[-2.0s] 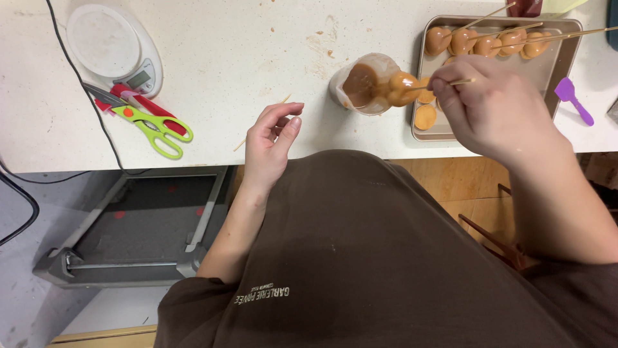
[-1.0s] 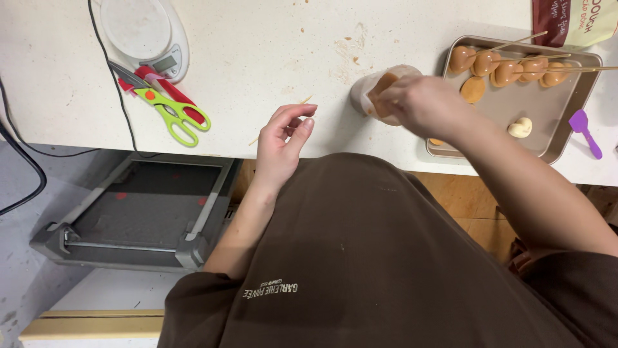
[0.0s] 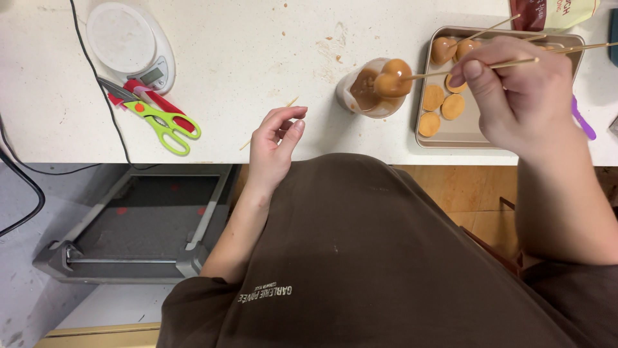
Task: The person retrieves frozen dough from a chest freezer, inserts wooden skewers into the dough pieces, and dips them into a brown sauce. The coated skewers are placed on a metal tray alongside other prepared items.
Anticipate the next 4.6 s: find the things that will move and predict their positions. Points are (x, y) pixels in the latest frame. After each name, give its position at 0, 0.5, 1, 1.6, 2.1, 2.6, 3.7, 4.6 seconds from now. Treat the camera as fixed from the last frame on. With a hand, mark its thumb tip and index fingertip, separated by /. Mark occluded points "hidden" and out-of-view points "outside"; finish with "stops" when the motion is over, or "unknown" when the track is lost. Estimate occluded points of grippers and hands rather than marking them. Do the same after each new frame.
caramel-coated heart-shaped dough on a skewer: (395, 79) (391, 90) (380, 89) (367, 95) (388, 87) (391, 87) (394, 90) (391, 81)
right hand: (466, 60)/(462, 80) (451, 74)/(444, 90) (431, 82)/(428, 92) (379, 95)/(376, 91) (440, 75)/(436, 85) (449, 55)/(440, 67) (447, 84)/(448, 92) (465, 112)/(461, 114)

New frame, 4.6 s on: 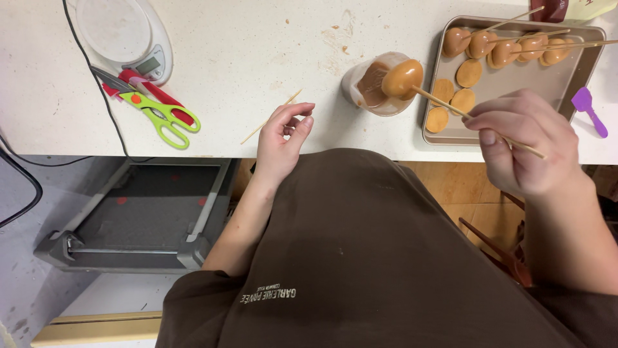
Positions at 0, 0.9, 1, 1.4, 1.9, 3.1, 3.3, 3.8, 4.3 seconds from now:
caramel-coated heart-shaped dough on a skewer: (404, 80) (372, 91) (373, 88) (391, 82) (393, 80) (375, 91) (377, 86) (407, 80) (398, 78)
right hand: (482, 117)/(478, 119) (385, 97)/(382, 96) (386, 90)/(385, 89) (456, 76)/(449, 84) (462, 66)/(457, 75) (388, 93)/(383, 86) (402, 94)/(401, 90) (491, 64)/(477, 74) (467, 67)/(459, 79)

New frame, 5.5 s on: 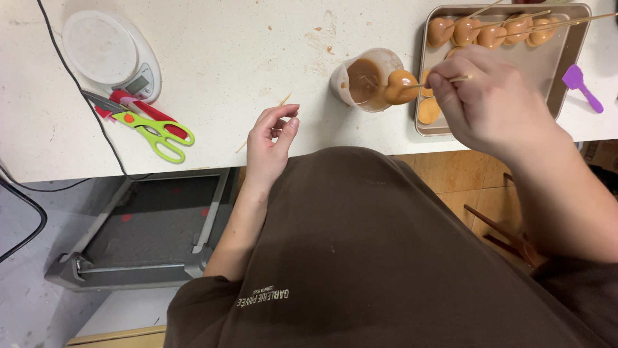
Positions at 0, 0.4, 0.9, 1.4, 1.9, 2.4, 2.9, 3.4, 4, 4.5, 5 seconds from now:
caramel-coated heart-shaped dough on a skewer: (402, 87) (431, 88) (407, 86) (378, 103) (381, 95) (417, 102) (407, 102) (411, 98) (420, 104) (430, 103) (458, 100)
left hand: (296, 121)/(298, 109) (321, 119)/(310, 87) (360, 118)/(343, 59) (358, 137)/(338, 93) (334, 145)/(307, 120) (343, 145)/(319, 121) (347, 149)/(326, 124) stops
right hand: (433, 78)/(440, 85) (477, 82)/(484, 92) (495, 75)/(490, 89) (394, 106)/(389, 105) (402, 93)/(400, 88) (485, 68)/(480, 80) (471, 63)/(464, 75) (493, 47)/(475, 62) (438, 94)/(443, 90) (456, 93)/(460, 90) (487, 86)/(493, 84)

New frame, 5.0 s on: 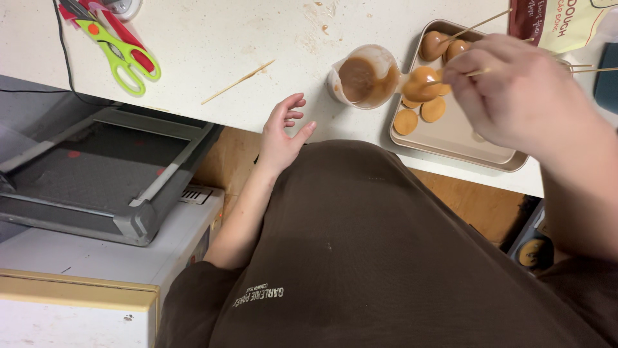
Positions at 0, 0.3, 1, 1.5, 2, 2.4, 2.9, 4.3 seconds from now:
caramel-coated heart-shaped dough on a skewer: (423, 85) (407, 62) (390, 71) (420, 61) (419, 53) (375, 62) (379, 68) (380, 77)
left hand: (314, 126)/(301, 96) (314, 125)/(302, 96) (312, 125)/(303, 97) (312, 125)/(303, 97) (311, 125)/(302, 96) (310, 125)/(299, 97) (313, 124)/(303, 95) (372, 124)/(373, 82)
right hand: (453, 75)/(459, 75) (485, 61)/(487, 67) (415, 60)/(426, 66) (447, 47)/(459, 56) (516, 57)/(510, 67) (449, 66)/(450, 65) (446, 55)/(445, 64) (442, 44)/(438, 56)

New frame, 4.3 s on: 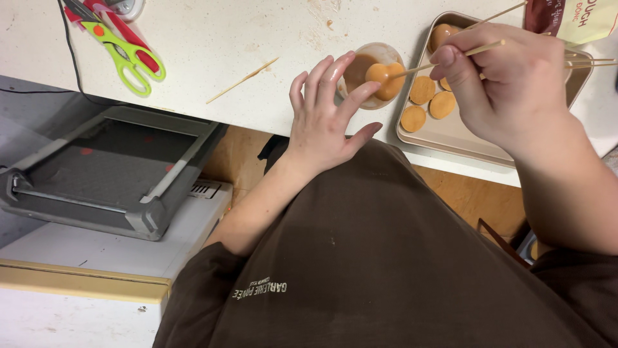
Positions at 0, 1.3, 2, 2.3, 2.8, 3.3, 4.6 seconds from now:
caramel-coated heart-shaped dough on a skewer: (385, 80) (386, 65) (393, 77) (393, 75) (413, 75) (439, 75) (413, 63)
left hand: (378, 125)/(378, 83) (339, 115)/(315, 78) (335, 116)/(310, 81) stops
right hand: (450, 47)/(446, 59) (437, 54)/(444, 59) (429, 67)/(438, 67) (427, 71)/(433, 68) (434, 76)/(448, 72) (470, 70)/(483, 72) (445, 44)/(459, 53)

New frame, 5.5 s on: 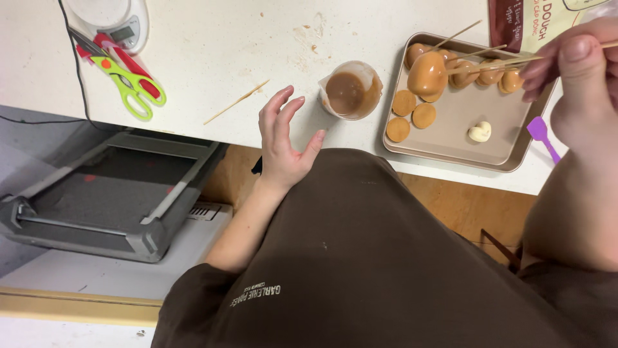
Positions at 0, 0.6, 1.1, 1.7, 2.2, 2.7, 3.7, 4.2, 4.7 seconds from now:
caramel-coated heart-shaped dough on a skewer: (428, 74) (410, 74) (459, 92) (459, 94) (439, 86) (438, 86) (431, 88) stops
bare wooden skewer with sauce-stained tip: (236, 102) (236, 102) (236, 102) (236, 102) (236, 102) (236, 102) (235, 100) (237, 91) (306, 110)
left hand: (323, 131)/(301, 99) (322, 134)/(301, 102) (321, 133)/(302, 99) (321, 133)/(306, 98) (323, 125)/(306, 89) (324, 124)/(309, 90) (235, 109)/(229, 100) (237, 111)/(233, 111) (310, 143)/(313, 138)
right hand: (584, 53)/(553, 75) (566, 68)/(537, 89) (536, 83)/(530, 97) (525, 88)/(509, 100) (477, 83)/(471, 86) (472, 82)/(467, 85) (500, 116)/(510, 104) (411, 151)/(410, 143) (323, 155)/(315, 150)

